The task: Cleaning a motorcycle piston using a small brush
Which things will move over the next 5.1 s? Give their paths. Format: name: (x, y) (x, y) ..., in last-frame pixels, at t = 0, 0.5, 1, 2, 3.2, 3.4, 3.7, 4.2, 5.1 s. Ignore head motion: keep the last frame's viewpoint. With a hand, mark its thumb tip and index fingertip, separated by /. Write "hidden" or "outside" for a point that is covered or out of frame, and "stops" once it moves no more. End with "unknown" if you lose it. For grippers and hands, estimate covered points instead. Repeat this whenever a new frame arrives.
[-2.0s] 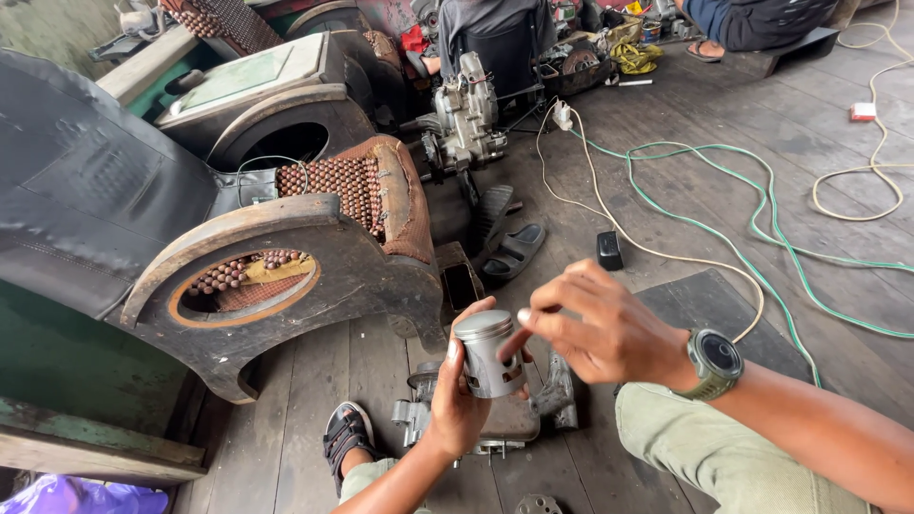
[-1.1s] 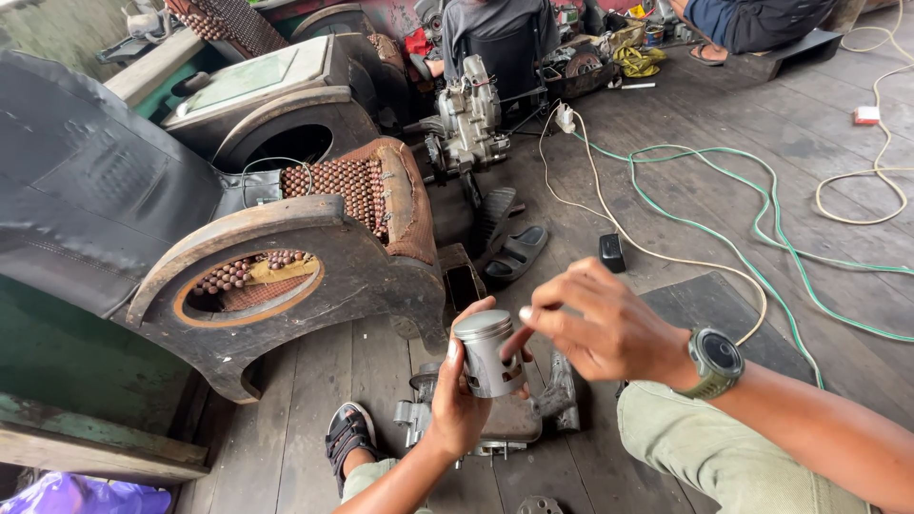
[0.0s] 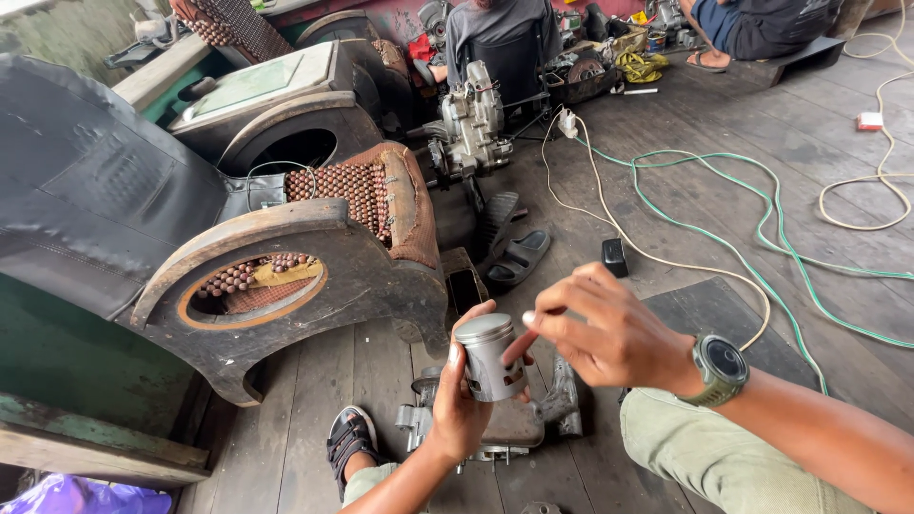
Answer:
small red-handled brush: (533, 331) (537, 322) (530, 340) (531, 328) (527, 331) (527, 334) (535, 323) (536, 307) (536, 318)
right hand: (552, 330)/(528, 323) (553, 320)/(531, 313) (550, 338)/(524, 330) (555, 318)/(524, 317) (550, 320)/(521, 319) (551, 333)/(524, 320) (552, 321)/(526, 313) (555, 309)/(530, 299) (554, 316)/(533, 311)

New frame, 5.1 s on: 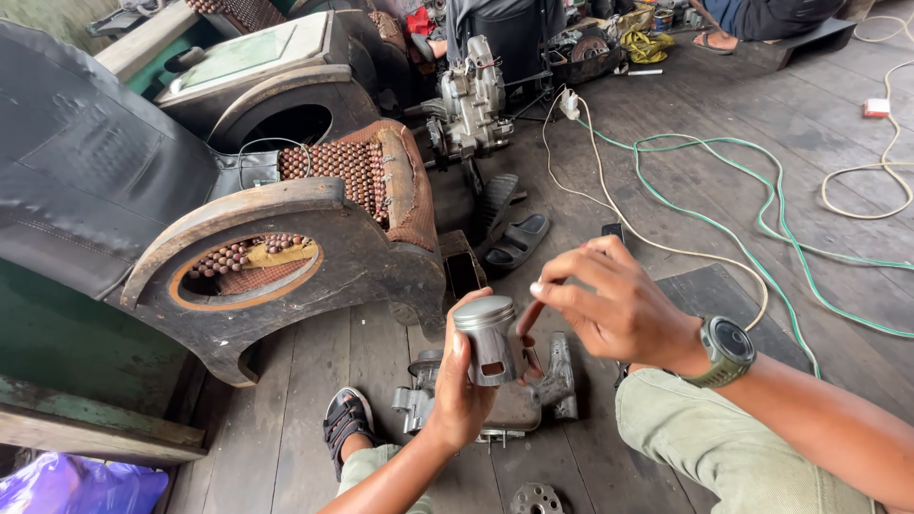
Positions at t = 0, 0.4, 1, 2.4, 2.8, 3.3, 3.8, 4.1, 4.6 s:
left hand: (462, 336)/(488, 290) (466, 340)/(487, 282) (480, 347)/(485, 284) (475, 340)/(477, 283) (470, 341)/(476, 281) stops

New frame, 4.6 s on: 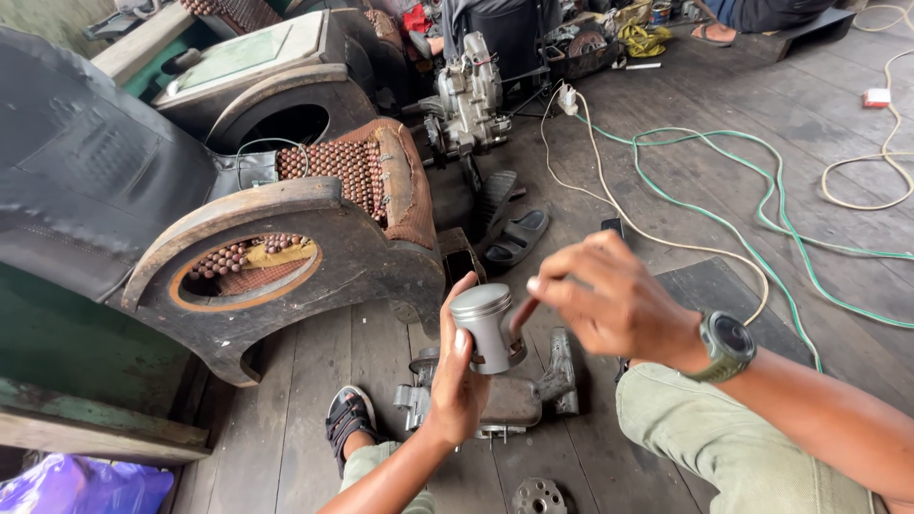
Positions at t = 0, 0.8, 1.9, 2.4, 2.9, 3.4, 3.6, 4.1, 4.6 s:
small red-handled brush: (536, 297) (524, 340) (530, 309) (525, 334) (532, 318) (615, 211) (630, 201) (531, 311) (528, 315)
left hand: (464, 334)/(473, 277) (456, 328)/(478, 277) (442, 323)/(459, 277) (457, 324)/(474, 276) (459, 327)/(477, 278) (466, 320)/(483, 275) stops
right hand: (549, 293)/(527, 289) (543, 340)/(520, 334) (550, 303)/(544, 302) (545, 328)/(532, 327) (549, 316)/(540, 312) (621, 231)/(626, 212) (637, 222)/(646, 201) (549, 313)/(557, 311) (543, 310)/(555, 317)

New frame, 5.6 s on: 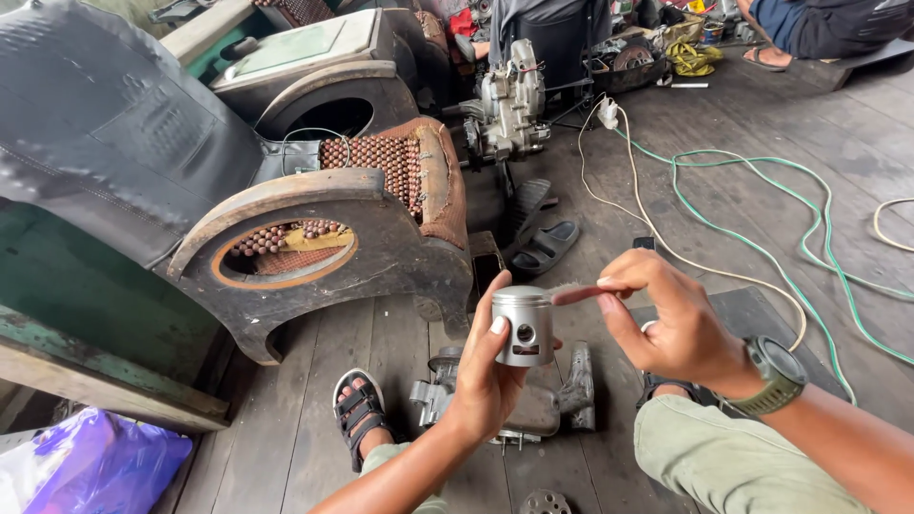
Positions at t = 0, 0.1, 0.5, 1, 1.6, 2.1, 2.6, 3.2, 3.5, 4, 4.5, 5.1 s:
silver motorcycle piston: (523, 326) (520, 324) (522, 328) (510, 317) (514, 312) (516, 314) (519, 335) (523, 336) (519, 340) (528, 339) (540, 336) (532, 336)
small red-handled brush: (587, 291) (588, 300) (588, 290) (616, 286) (629, 337) (624, 331) (641, 316) (624, 344) (608, 352) (589, 346) (604, 337) (595, 358)
left hand: (501, 325)/(509, 276) (504, 326)/(524, 284) (501, 320)/(519, 286) (497, 317)/(510, 279) (488, 311)/(491, 267) (496, 313)/(499, 275) (491, 317)/(512, 295) (492, 305)/(531, 281) (481, 308)/(524, 284) (488, 306)/(527, 291) (499, 307)/(533, 284) (502, 311)/(534, 289)
right hand: (605, 301)/(612, 288) (605, 314)/(606, 293) (605, 302)/(602, 282) (609, 305)/(616, 283) (616, 347)/(634, 323) (610, 341)/(630, 318) (627, 321)/(649, 298) (610, 355)/(631, 331) (589, 359)/(608, 348) (579, 349)/(579, 343) (586, 355)/(603, 329) (572, 372)/(581, 348)

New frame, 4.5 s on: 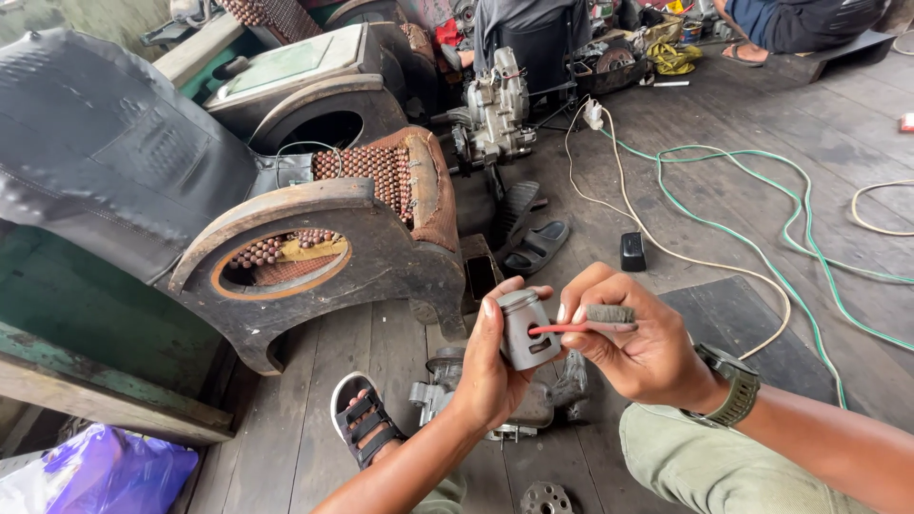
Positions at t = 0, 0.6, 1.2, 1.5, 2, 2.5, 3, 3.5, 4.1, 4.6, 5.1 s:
silver motorcycle piston: (527, 330) (520, 330) (523, 333) (524, 336) (524, 336) (522, 335) (522, 337) (518, 335) (515, 333) (521, 345) (540, 411)
small red-handled brush: (583, 326) (574, 346) (576, 362) (572, 373) (576, 366) (573, 363) (568, 370) (579, 350) (571, 366) (598, 333) (655, 490)
left hand: (486, 303)/(520, 281) (490, 307)/(521, 285) (492, 305)/(529, 291) (496, 306)/(535, 294) (495, 307)/(532, 294) (495, 307)/(533, 295) (494, 307)/(531, 296) (486, 308)/(520, 294) (486, 303)/(520, 296) (503, 322)/(522, 301) (495, 378)/(525, 349)
right hand: (567, 344)/(581, 318) (555, 361)/(560, 337) (550, 375)/(549, 362) (545, 385)/(549, 364) (544, 375)/(561, 352) (540, 378)/(553, 364) (544, 378)/(568, 368) (545, 371)/(552, 355) (549, 381)/(543, 370) (565, 349)/(581, 340) outside/(618, 491)

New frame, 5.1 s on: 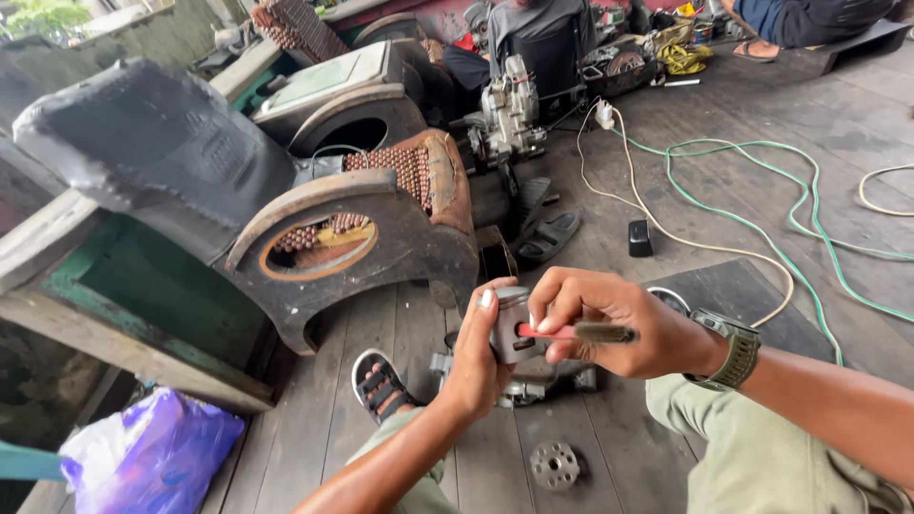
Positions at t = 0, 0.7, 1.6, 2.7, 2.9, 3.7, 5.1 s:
silver motorcycle piston: (517, 324) (552, 362) (581, 363) (575, 374) (590, 361) (647, 386) (626, 420)
small red-handled brush: (574, 331) (625, 343) (686, 327) (693, 332) (747, 339) (830, 398) (695, 416)
left hand: (480, 295)/(507, 280) (507, 320)/(562, 332) (548, 338)/(596, 328) (549, 341)/(558, 327) (565, 330)/(573, 317) (621, 355)/(642, 331) (590, 395)/(636, 376)
right hand: (552, 351)/(550, 335) (588, 352)/(553, 354) (639, 375)/(632, 365) (651, 352)/(646, 341) (704, 366)/(682, 347) (765, 424)/(756, 389) (657, 446)/(647, 416)

